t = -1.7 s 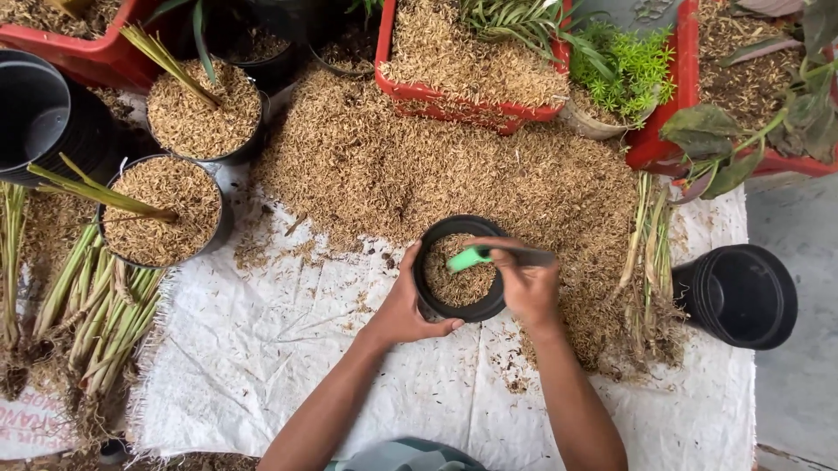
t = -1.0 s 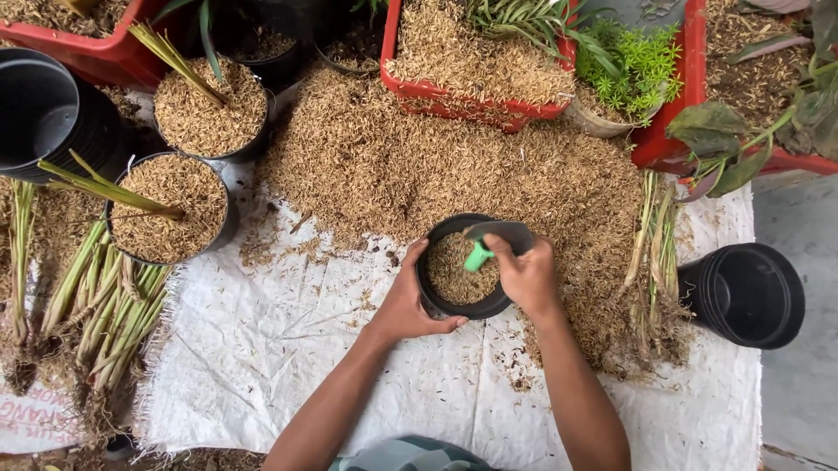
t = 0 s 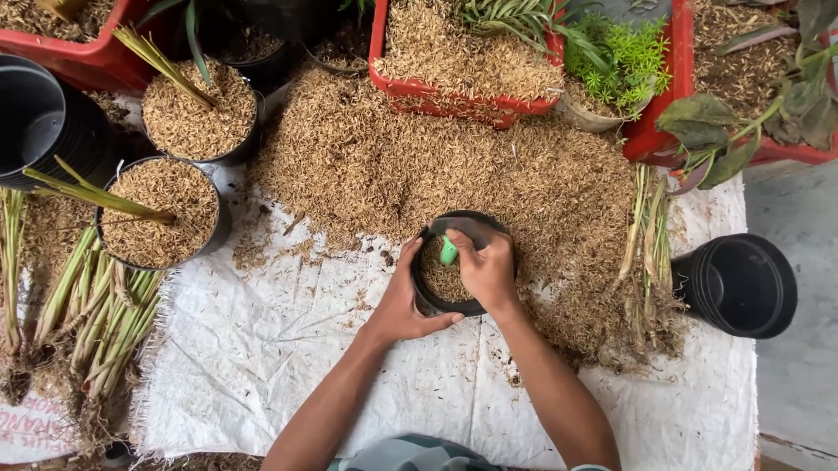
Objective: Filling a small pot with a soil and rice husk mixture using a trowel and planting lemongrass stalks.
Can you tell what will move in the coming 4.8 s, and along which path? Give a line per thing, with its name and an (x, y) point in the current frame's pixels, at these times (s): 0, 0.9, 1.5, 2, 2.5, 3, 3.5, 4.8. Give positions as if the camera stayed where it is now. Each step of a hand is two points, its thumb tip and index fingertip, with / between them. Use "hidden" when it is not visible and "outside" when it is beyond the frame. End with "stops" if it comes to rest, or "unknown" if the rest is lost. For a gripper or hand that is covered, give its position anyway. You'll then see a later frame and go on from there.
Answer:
black trowel with green handle: (461, 237) (471, 233) (479, 237) (470, 243) (471, 239) (513, 238) (570, 249) (579, 277)
right hand: (444, 228)/(439, 231) (467, 227)/(453, 227) (474, 231)/(460, 225) (463, 233)/(450, 233) (469, 235)/(459, 237) (497, 210)/(487, 225) (589, 238)/(599, 223) (656, 274)/(657, 265)

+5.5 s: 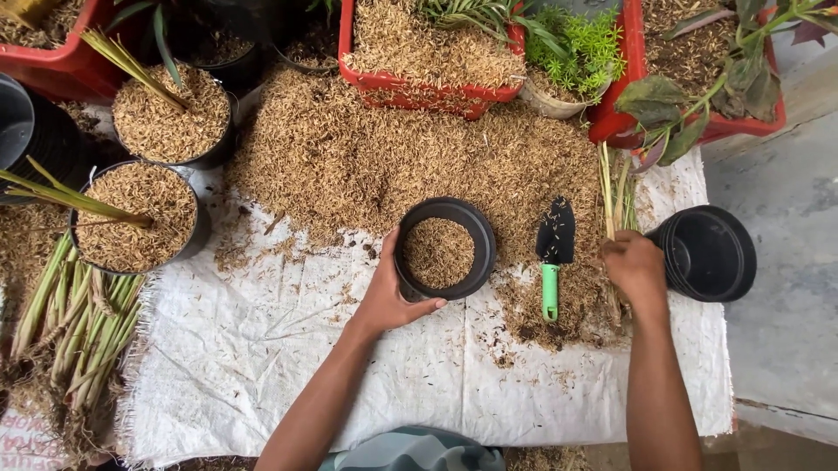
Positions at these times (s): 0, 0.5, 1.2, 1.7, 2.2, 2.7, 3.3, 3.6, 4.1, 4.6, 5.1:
black trowel with green handle: (554, 254) (554, 254) (554, 254) (554, 254) (548, 251) (566, 250) (571, 294) (546, 275) (534, 253) (509, 259) (561, 281)
lemongrass stalk: (609, 216) (599, 196) (469, 206) (419, 228) (445, 225) (447, 216) (460, 223) stops
left hand: (450, 304)/(414, 220) (447, 306)/(406, 220) (384, 261)/(377, 230) (430, 250)/(428, 235) (438, 247)/(429, 236) (434, 243)/(432, 234) (438, 245)/(438, 237) (437, 246)/(439, 240) (438, 245)/(436, 242) (440, 248)/(438, 231) (441, 247)/(442, 236)
right hand: (608, 247)/(614, 242) (587, 265)/(571, 252) (438, 246)/(424, 236) (433, 257)/(429, 251) (539, 280)/(552, 285) (568, 295)/(580, 284) (557, 331)/(586, 318) (522, 306)/(548, 294) (523, 273)/(523, 259) (514, 297)/(517, 263) (560, 315)/(568, 303)

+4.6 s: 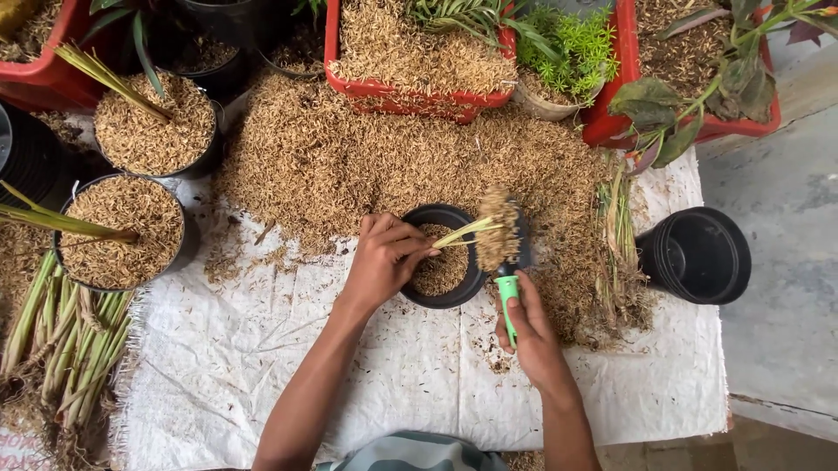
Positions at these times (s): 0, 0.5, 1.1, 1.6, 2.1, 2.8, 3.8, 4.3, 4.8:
black trowel with green handle: (505, 264) (558, 285) (554, 255) (537, 242) (552, 247) (553, 225) (570, 193) (567, 206) (535, 233)
right hand: (511, 303)/(514, 268) (558, 320)/(565, 307) (544, 280)/(551, 282) (530, 265)/(532, 264) (546, 274)/(542, 271) (550, 268)/(562, 253) (561, 218)/(561, 217) (569, 231)/(550, 225) (540, 279)/(551, 263)

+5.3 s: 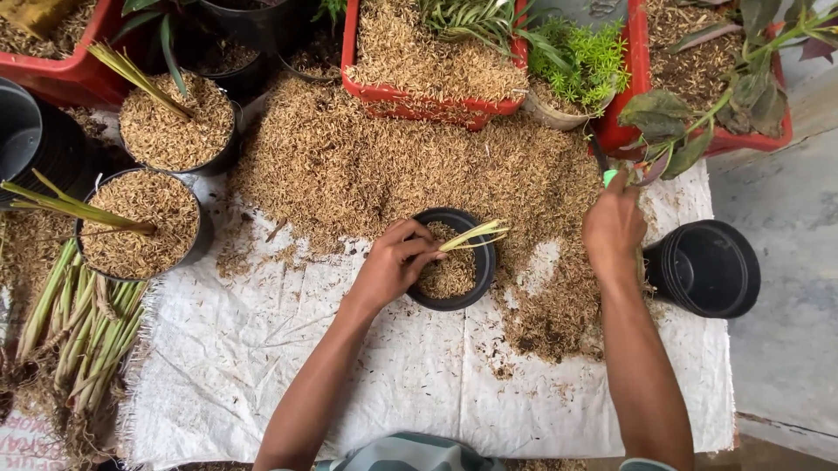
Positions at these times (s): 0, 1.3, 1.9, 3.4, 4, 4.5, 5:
black trowel with green handle: (604, 162) (578, 197) (557, 229) (498, 210) (511, 278) (532, 264) (496, 229)
right hand: (608, 191)/(622, 173) (583, 209)/(566, 214) (570, 248)/(548, 249) (484, 203)/(490, 188) (502, 269)/(495, 267) (526, 247)/(524, 245) (484, 219)/(491, 210)

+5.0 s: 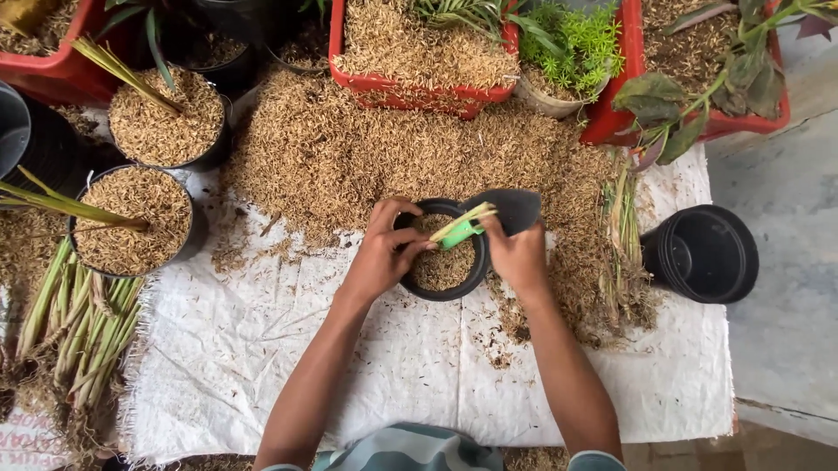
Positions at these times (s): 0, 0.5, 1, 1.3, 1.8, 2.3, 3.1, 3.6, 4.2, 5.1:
black trowel with green handle: (488, 218) (442, 189) (456, 202) (496, 220) (497, 280) (462, 269) (512, 263) (507, 236) (472, 205) (469, 195)
lemongrass stalk: (458, 225) (456, 223) (458, 224) (458, 224) (460, 226) (454, 224) (449, 220) (434, 222) stops
left hand: (429, 243)/(430, 242) (431, 245)/(428, 241) (429, 245)/(427, 242) (429, 244)/(427, 241) (431, 244)/(426, 240) (429, 242)/(428, 238) (430, 243)/(424, 238) (417, 269)/(386, 218) (394, 229)/(397, 219) (405, 221)/(409, 205)
right hand: (476, 209)/(483, 199) (437, 190)/(440, 182) (449, 199)/(448, 202) (478, 210)/(481, 221) (482, 269)/(471, 267) (451, 261)/(440, 258) (510, 251)/(498, 247) (502, 219)/(493, 220) (469, 187)/(464, 195) (453, 179)/(449, 176)

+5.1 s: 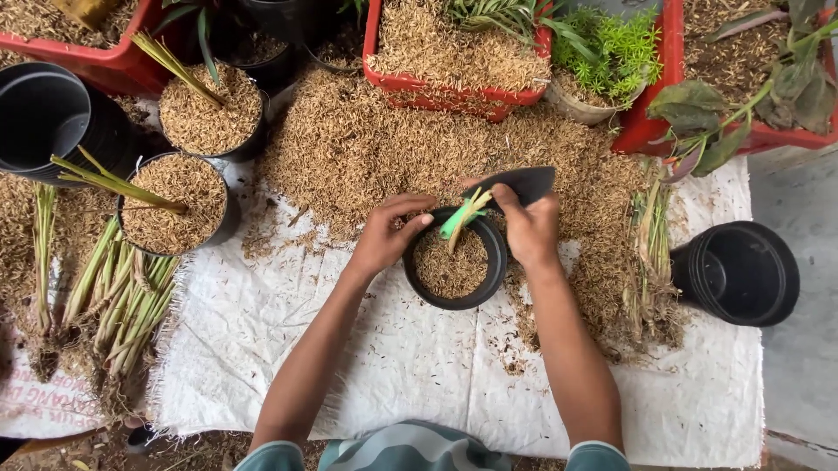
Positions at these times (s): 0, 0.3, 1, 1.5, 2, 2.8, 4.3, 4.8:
black trowel with green handle: (496, 196) (511, 199) (524, 237) (498, 289) (459, 285) (505, 301) (578, 286) (580, 245)
lemongrass stalk: (465, 217) (473, 220) (467, 254) (465, 252) (469, 247) (469, 245) (453, 229) (453, 229)
left hand: (431, 219)/(436, 204) (466, 243)/(468, 224) (455, 252)/(459, 244) (448, 251)/(454, 246) (450, 249)/(459, 245) (452, 245)/(461, 243) (436, 248)/(425, 203) (415, 243)/(417, 225)
right hand: (481, 179)/(477, 176) (496, 181)/(494, 181) (515, 216)/(508, 223) (505, 285)/(495, 277) (455, 279)/(442, 278) (503, 301)/(494, 293) (572, 300)/(582, 303) (585, 250)/(572, 255)

